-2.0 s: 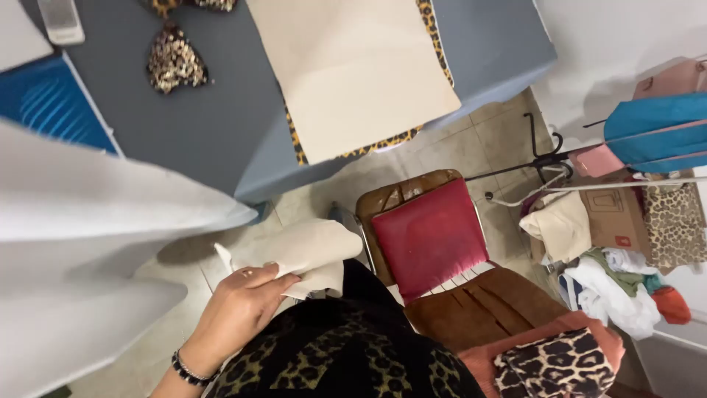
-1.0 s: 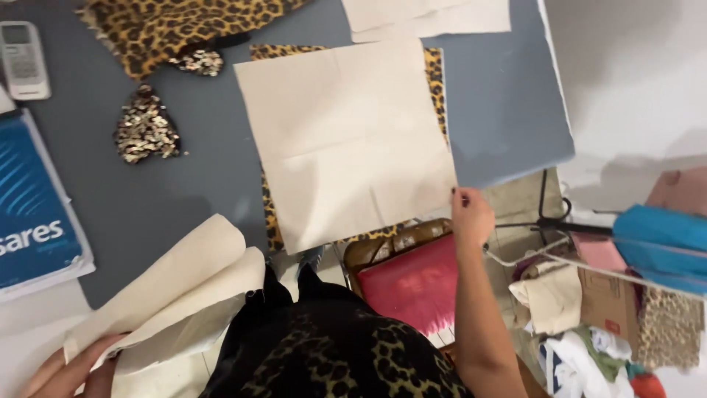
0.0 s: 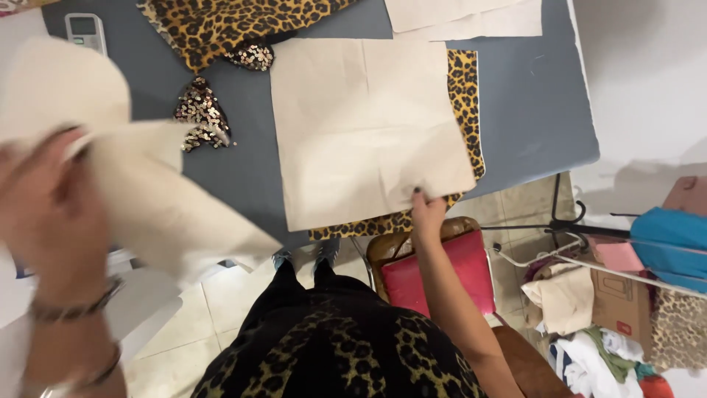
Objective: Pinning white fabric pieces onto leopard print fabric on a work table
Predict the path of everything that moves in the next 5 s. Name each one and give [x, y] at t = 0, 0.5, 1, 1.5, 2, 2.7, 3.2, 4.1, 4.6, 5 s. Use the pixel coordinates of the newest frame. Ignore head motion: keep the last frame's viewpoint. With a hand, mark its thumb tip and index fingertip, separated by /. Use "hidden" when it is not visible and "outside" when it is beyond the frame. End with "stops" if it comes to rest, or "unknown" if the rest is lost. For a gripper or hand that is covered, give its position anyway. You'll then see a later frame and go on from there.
large cream fabric square: [370, 130] [445, 165] [470, 184] [311, 119] [312, 119] [323, 148] [354, 232] [315, 185] [318, 213] [340, 199]
cream fabric rectangle: [66, 94] [147, 76] stops
cream fabric rectangle: [177, 210] [203, 184] stops
left hand: [131, 142]/[85, 148] [286, 120]/[267, 49] [340, 102]/[346, 103] [187, 115]/[158, 77] [151, 170]/[146, 146] [247, 230]/[220, 156] [309, 264]/[322, 261] [319, 235]/[318, 236] [283, 214]/[298, 197] [278, 181]/[293, 166]
right hand: [418, 191]/[417, 198] [525, 259]/[539, 254] [566, 285]/[591, 263] [429, 145]/[477, 107] [433, 137]/[439, 108] [423, 219]/[421, 208] [449, 173]/[452, 157] [329, 216]/[311, 184] [344, 217]/[336, 206] [394, 185]/[381, 179]

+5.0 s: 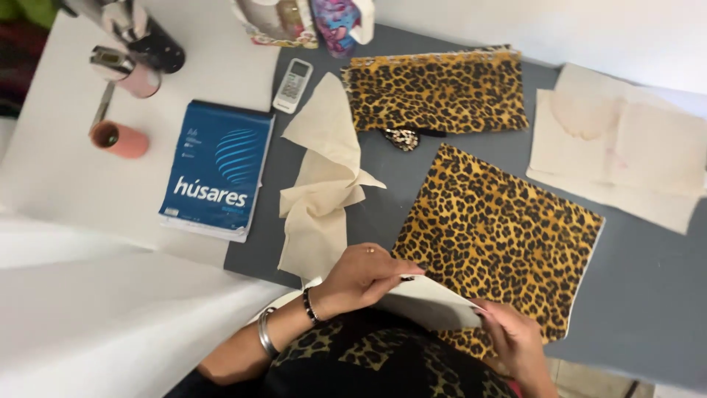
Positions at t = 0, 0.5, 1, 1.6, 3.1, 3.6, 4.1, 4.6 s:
large cream fabric square: [433, 303] [686, 165] [659, 172] stops
leopard print fabric square: [497, 249] [497, 249] [484, 246] [486, 258] [477, 258] [468, 255] [458, 248] [458, 248]
cream fabric rectangle: [326, 127] [326, 127] [326, 127] [326, 127] [326, 127] [326, 127] [326, 133] [250, 135]
left hand: [403, 271]/[423, 269] [350, 252]/[353, 246] [385, 270]/[378, 254] [385, 273]/[379, 265] [381, 279]/[377, 269] [372, 293]/[370, 284] [359, 172]/[346, 185] [340, 196]/[359, 203]
right hand: [484, 314]/[474, 302] [668, 233]/[675, 231] [617, 255]/[631, 254] [557, 327]/[562, 327] [542, 355]/[553, 353] [540, 333]/[553, 326] [468, 238]/[469, 227] [449, 268]/[477, 231]

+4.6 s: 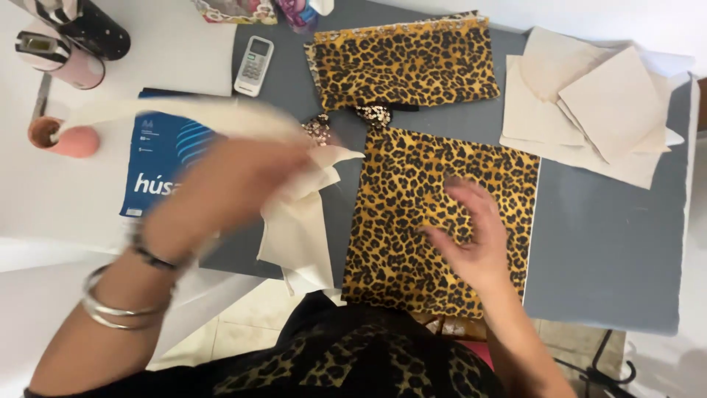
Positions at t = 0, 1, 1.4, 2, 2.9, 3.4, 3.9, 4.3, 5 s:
cream fabric rectangle: [199, 114] [406, 218] [434, 218] [415, 205] [404, 217] [398, 213] [414, 217] [400, 215] [392, 208]
left hand: [300, 169]/[322, 175] [373, 119]/[344, 146] [403, 139]/[392, 154] [448, 306]/[443, 302] [366, 254]/[360, 253] [356, 256]/[350, 255] [384, 212]/[376, 212] [366, 198]/[362, 197] [360, 185]/[358, 185]
right hand: [423, 235]/[447, 194] [544, 252]/[533, 253] [547, 255]/[543, 252] [489, 199]/[481, 182] [451, 231]/[452, 229] [445, 227]/[448, 225] [461, 224]/[463, 220] [451, 216]/[458, 205] [449, 214]/[455, 203]

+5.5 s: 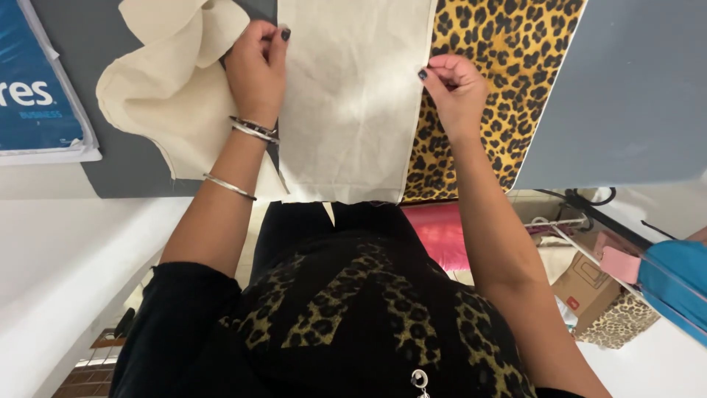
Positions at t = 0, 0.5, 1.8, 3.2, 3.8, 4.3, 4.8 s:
cream fabric rectangle: [351, 83] [347, 63] [362, 63] [361, 76] [365, 68] [366, 57] [367, 60]
left hand: [283, 32]/[279, 42] [281, 42]/[275, 50] [301, 54]/[290, 53] [298, 59]/[290, 66] [306, 68]/[295, 65] [304, 67]/[288, 54] [303, 53]/[295, 52]
right hand: [422, 72]/[430, 63] [418, 70]/[427, 58] [543, 89]/[555, 90] [427, 100]/[431, 100] stops

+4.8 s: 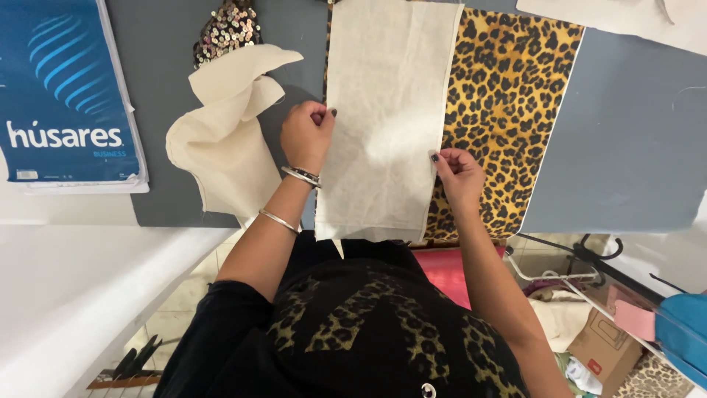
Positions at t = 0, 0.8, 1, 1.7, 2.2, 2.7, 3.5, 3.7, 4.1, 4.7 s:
cream fabric rectangle: [384, 122] [380, 129] [384, 135] [385, 137] [385, 124] [384, 122] [386, 124] [385, 125] [385, 123] [378, 149]
left hand: [331, 115]/[324, 114] [329, 111]/[323, 116] [331, 111]/[325, 118] [332, 111]/[325, 118] [328, 113]/[323, 118] [332, 115]/[325, 116] [333, 117]/[324, 120] [340, 123]/[329, 117] [396, 161]/[399, 120] [396, 170]/[396, 119]
right hand: [434, 155]/[440, 153] [437, 153]/[439, 154] [438, 153]/[438, 155] [437, 154]/[439, 155] [437, 157]/[441, 158] [434, 155]/[440, 156] [435, 155]/[440, 157] [435, 155]/[441, 156] [438, 153]/[445, 153] [406, 63]/[444, 20]

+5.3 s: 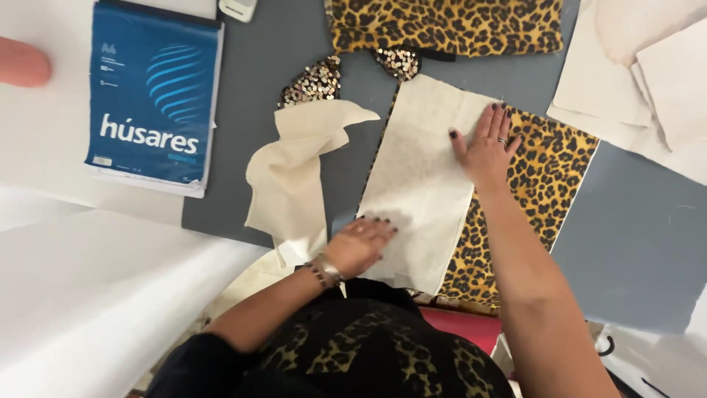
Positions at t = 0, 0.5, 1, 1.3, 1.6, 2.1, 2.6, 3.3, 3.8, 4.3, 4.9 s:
cream fabric rectangle: [293, 177] [298, 164] [358, 267] [408, 275] [426, 270] [456, 310] [395, 260] [572, 288] [465, 214] [426, 206] [513, 244]
left hand: [386, 245]/[396, 223] [298, 191]/[313, 169] [211, 238]/[226, 203] [212, 158]/[214, 158] [262, 95]/[262, 97] [263, 171]/[288, 175] [265, 246]/[285, 228] [467, 318]/[496, 314] [469, 118]/[465, 101] [404, 165]/[402, 124] [448, 205]/[469, 149]
right hand: [452, 133]/[491, 107] [346, 187]/[345, 137] [587, 293]/[601, 280] [648, 336]/[644, 331] [649, 365]/[635, 382] outside [475, 384]/[478, 376] [525, 305]/[585, 283] [563, 306]/[564, 299] [452, 295]/[456, 288] [613, 336]/[619, 333]

